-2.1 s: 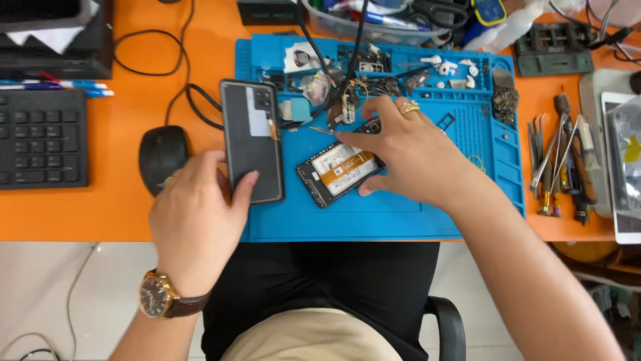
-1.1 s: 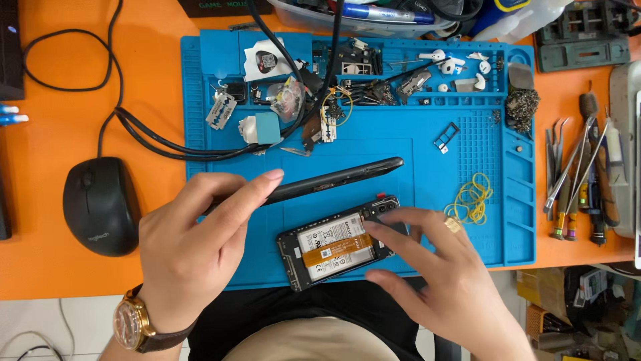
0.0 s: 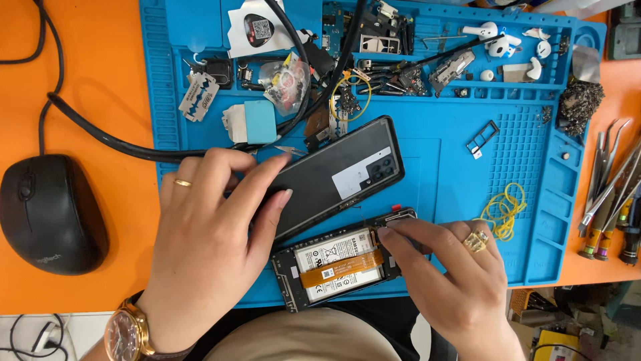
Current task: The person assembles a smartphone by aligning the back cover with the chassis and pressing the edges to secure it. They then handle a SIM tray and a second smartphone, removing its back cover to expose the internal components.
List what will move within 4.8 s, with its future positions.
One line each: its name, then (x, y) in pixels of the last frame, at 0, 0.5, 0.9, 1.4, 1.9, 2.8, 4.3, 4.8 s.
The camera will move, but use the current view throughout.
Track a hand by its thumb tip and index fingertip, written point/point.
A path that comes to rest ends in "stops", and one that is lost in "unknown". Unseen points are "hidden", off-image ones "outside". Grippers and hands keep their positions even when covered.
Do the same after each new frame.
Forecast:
black phone back cover: (316, 186) (316, 190) (316, 190) (316, 190) (316, 190) (316, 190) (316, 190) (278, 187)
smartphone chassis with battery: (346, 262) (358, 254) (354, 256) (353, 257) (353, 254) (353, 253) (362, 261) (409, 289)
left hand: (284, 196)/(284, 162) (362, 296)/(365, 244) (374, 333)/(363, 246) (391, 331)/(367, 242) (381, 328)/(367, 250) (380, 323)/(367, 250) (367, 322)/(366, 234) unknown
right hand: (380, 251)/(388, 240) (381, 254)/(368, 254) (379, 265)/(370, 254) (382, 262)/(378, 251) (361, 306)/(374, 243) (361, 280)/(372, 242) (397, 290)/(400, 276) (466, 324)/(452, 287)

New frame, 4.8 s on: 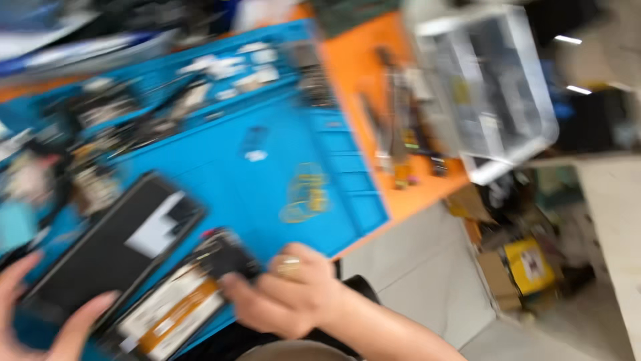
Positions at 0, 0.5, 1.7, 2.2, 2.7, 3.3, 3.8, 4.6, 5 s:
black phone back cover: (108, 263) (102, 270) (124, 266) (123, 275) (129, 291) (135, 288) (159, 290) (184, 302) (183, 308)
smartphone chassis with battery: (182, 301) (188, 311) (174, 310) (174, 310) (174, 310) (174, 310) (174, 310) (173, 314) (170, 319)
right hand: (239, 304)/(227, 277) (249, 310)/(238, 293) (505, 136)/(492, 126) (539, 128)/(548, 107) (382, 169)/(373, 160) (323, 203)/(319, 195) (222, 254)/(206, 234) (237, 296)/(214, 269) (236, 301)/(216, 283)

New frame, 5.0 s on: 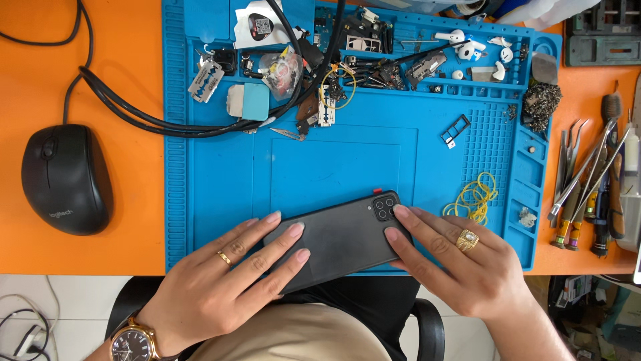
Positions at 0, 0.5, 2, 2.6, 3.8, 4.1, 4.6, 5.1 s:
black phone back cover: (334, 241) (334, 229) (333, 233) (328, 228) (360, 306) (322, 282) (324, 239) (315, 266)
smartphone chassis with battery: (334, 246) (336, 243) (333, 234) (328, 233) (365, 323) (322, 291) (324, 243) (315, 269)
left hand: (288, 281)/(307, 256) (297, 277)/(300, 228) (332, 240)/(339, 226) (326, 268)/(314, 208) outside/(390, 307) (257, 297)/(298, 271) (314, 256)/(325, 234) (314, 243)/(325, 232)
right hand: (393, 264)/(391, 239) (400, 242)/(403, 215) (350, 242)/(347, 222) (365, 243)/(363, 219) (395, 347)/(391, 294) (367, 291)/(358, 257) (333, 253)/(335, 237) (321, 253)/(323, 246)

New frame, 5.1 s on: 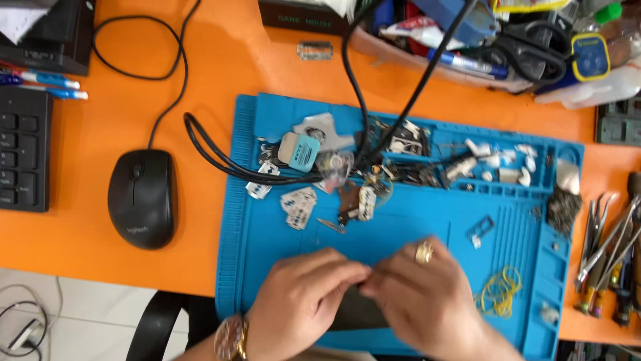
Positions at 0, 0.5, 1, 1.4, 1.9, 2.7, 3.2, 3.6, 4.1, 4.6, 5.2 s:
black phone back cover: (359, 306) (356, 279) (374, 270) outside outside (364, 311) (346, 314) (344, 315) (319, 303) (326, 302) (364, 264)
smartphone chassis with battery: (359, 309) (356, 282) (374, 272) outside outside (364, 313) (346, 315) (344, 316) (319, 306) (326, 306) (364, 267)
blue silicone repair mat: (393, 229) (393, 229) (393, 229) (394, 222) (393, 204) (402, 208) (402, 208) (402, 208) (402, 208) (402, 208) (403, 215)
left hand: (360, 283)/(370, 273) (362, 243)/(371, 234) (343, 281)/(360, 236) outside/(413, 306) (382, 340)/(418, 280) (358, 325)/(365, 307) (349, 329)/(356, 310) (346, 329)/(355, 310) (318, 316)/(325, 299) (323, 294)/(332, 281) (318, 289)/(354, 258)
right hand: (365, 294)/(366, 286) (362, 255)/(361, 254) (411, 263)/(400, 255) outside (497, 305)/(449, 310) (374, 328)/(377, 314) (362, 324)/(362, 318) (361, 324)/(359, 319) (331, 319)/(331, 308) (339, 294)/(333, 290) (418, 270)/(396, 230)

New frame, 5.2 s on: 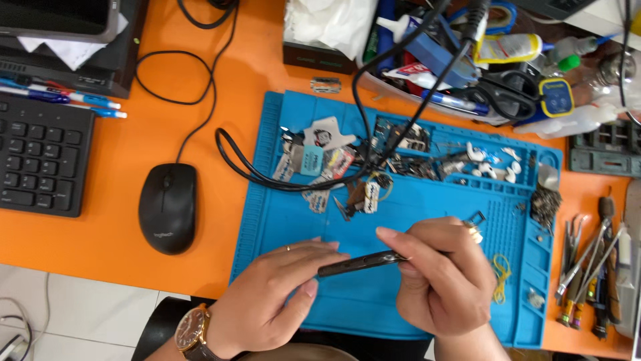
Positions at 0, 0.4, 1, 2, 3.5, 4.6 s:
black phone back cover: (363, 263) (437, 275) (467, 338) (422, 322) (475, 330) outside
smartphone chassis with battery: (363, 265) (438, 286) (466, 339) (423, 335) (474, 339) outside
blue silicone repair mat: (396, 226) (392, 209) stops
left hand: (322, 286)/(353, 262) (362, 337)/(366, 296) (363, 360)/(380, 292) (420, 346)/(418, 336) (451, 348)/(456, 322) outside
right hand: (408, 266)/(389, 234) (505, 289)/(486, 253) (497, 351)/(482, 333) (436, 348)/(436, 342) outside/(509, 326) outside

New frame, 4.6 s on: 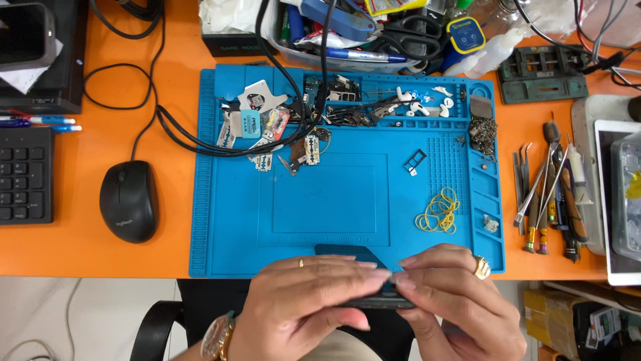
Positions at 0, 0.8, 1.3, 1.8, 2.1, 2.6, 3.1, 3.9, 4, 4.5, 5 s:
black phone back cover: (371, 281) (318, 250) (325, 263) (336, 267) (351, 265) (366, 261) (380, 260) (330, 265) (315, 262) (307, 263) (306, 264)
smartphone chassis with battery: (373, 300) (318, 252) (325, 265) (337, 276) (351, 270) (368, 269) (383, 269) (331, 277) (316, 274) (306, 273) (307, 273)
left hand: (373, 329)/(376, 280) (276, 258)/(297, 240) (324, 277)/(322, 260) (334, 283)/(333, 277) (345, 282)/(340, 271) (362, 273)/(361, 270) (376, 283)/(370, 265) (309, 291)/(319, 278) (295, 290)/(303, 281) (292, 288)/(296, 278) (291, 292)/(297, 278)
right hand: (403, 311)/(405, 290) (359, 275)/(373, 242) (344, 271)/(346, 265) (346, 282)/(350, 286) (372, 275)/(373, 273) (376, 275)/(376, 272) (406, 275)/(404, 273) (350, 286)/(347, 282) (341, 290)/(332, 283) (337, 276)/(312, 278) (334, 281)/(320, 279)

